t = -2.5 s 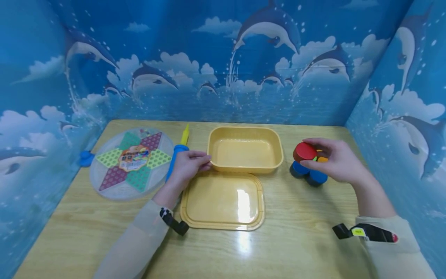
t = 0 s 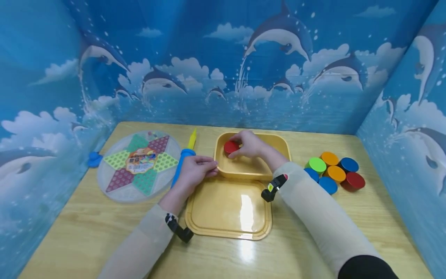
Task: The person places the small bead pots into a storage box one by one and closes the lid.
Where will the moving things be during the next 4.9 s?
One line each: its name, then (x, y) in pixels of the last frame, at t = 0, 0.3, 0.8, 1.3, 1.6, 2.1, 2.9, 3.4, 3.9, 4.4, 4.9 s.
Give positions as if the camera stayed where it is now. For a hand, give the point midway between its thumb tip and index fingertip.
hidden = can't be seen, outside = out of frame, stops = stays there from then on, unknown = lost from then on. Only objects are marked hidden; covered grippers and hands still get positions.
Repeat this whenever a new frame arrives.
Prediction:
right hand: (228, 148) (226, 148) (232, 144) (254, 142) (274, 146) (302, 158) (333, 181) (332, 186) (328, 185) (327, 188) (327, 192)

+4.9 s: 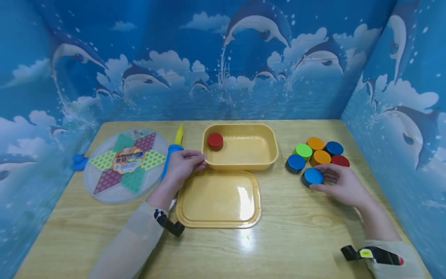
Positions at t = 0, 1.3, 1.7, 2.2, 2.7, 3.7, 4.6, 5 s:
blue bead pot: (312, 177) (292, 156) (279, 146) (266, 140) (255, 135) (234, 137) (229, 141) (230, 141)
right hand: (312, 177) (291, 154) (277, 145) (265, 138) (253, 133) (230, 137) (227, 140) (234, 138)

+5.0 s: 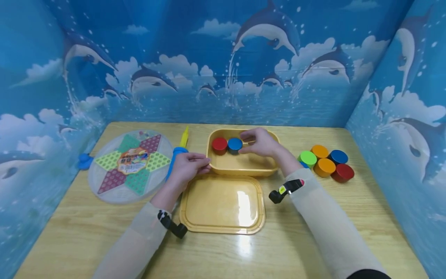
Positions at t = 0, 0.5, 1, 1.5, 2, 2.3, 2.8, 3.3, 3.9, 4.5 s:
blue bead pot: (304, 165) (304, 165) (304, 165) (304, 165) (304, 165) (306, 170) (297, 173) (296, 173) (299, 160) (276, 145)
right hand: (239, 143) (252, 142) (274, 143) (298, 153) (302, 166) (300, 168) (293, 171) (293, 171) (295, 158) (273, 142)

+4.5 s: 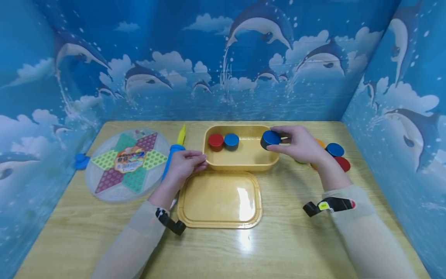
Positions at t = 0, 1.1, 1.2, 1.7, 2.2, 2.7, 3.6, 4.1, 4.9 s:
blue bead pot: (270, 140) (247, 141) stops
right hand: (269, 137) (244, 140) (243, 140) (245, 139) (259, 135) (284, 135) (335, 144) (341, 160) (343, 159)

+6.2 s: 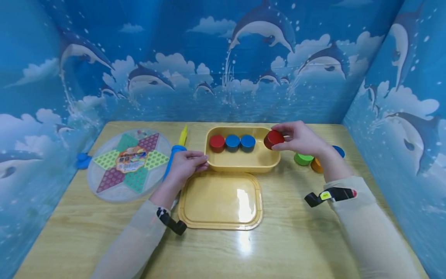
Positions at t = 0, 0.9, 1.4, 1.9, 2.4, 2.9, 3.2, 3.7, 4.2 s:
red bead pot: (274, 139) (264, 141) stops
right hand: (272, 139) (261, 142) (260, 145) (261, 143) (261, 141) (280, 138) (304, 144) (322, 160) (319, 160)

